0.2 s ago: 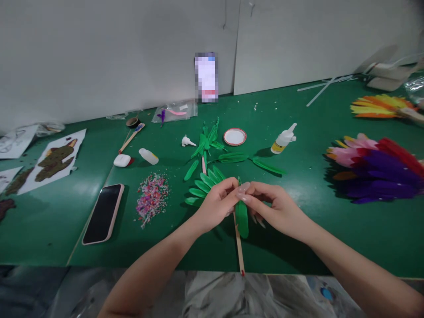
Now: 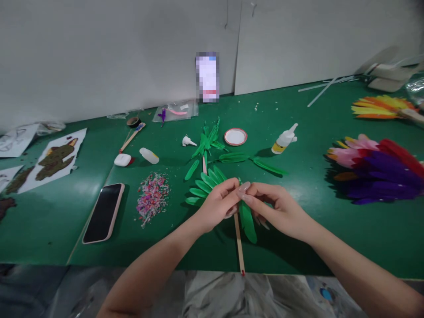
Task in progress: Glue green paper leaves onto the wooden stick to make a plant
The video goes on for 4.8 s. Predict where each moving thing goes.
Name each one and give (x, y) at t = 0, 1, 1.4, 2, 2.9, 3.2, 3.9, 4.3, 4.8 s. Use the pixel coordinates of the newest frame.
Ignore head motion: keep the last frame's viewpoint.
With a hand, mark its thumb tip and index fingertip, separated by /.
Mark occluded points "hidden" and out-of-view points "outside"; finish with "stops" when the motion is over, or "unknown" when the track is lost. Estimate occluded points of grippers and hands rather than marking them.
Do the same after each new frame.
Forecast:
green feather-shaped leaf: (247, 218) (240, 194) (242, 200) (247, 200) stops
left hand: (250, 188)/(236, 199) (245, 184)/(239, 189) (251, 193)/(245, 193) (237, 181)/(241, 176) (240, 189)/(235, 187) (236, 185)/(235, 187) (239, 186)/(234, 188) (228, 177)/(233, 186) (229, 176)/(232, 187)
right hand: (243, 196)/(252, 211) (234, 202)/(247, 212) (237, 206)/(249, 223) (241, 210)/(263, 229) (243, 208)/(267, 220) (245, 207)/(267, 219) (245, 206)/(265, 218) (245, 205)/(263, 219) (245, 203)/(260, 218)

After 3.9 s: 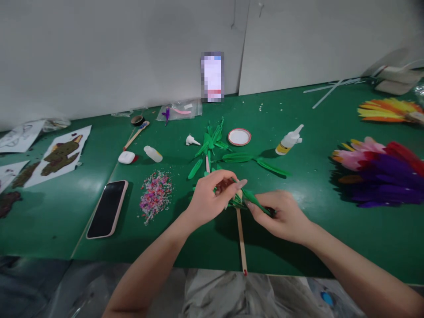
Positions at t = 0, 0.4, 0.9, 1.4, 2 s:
left hand: (245, 186)/(238, 187) (233, 176)/(238, 185) (235, 176)/(237, 186) (237, 183)/(238, 185) (240, 184)/(240, 186)

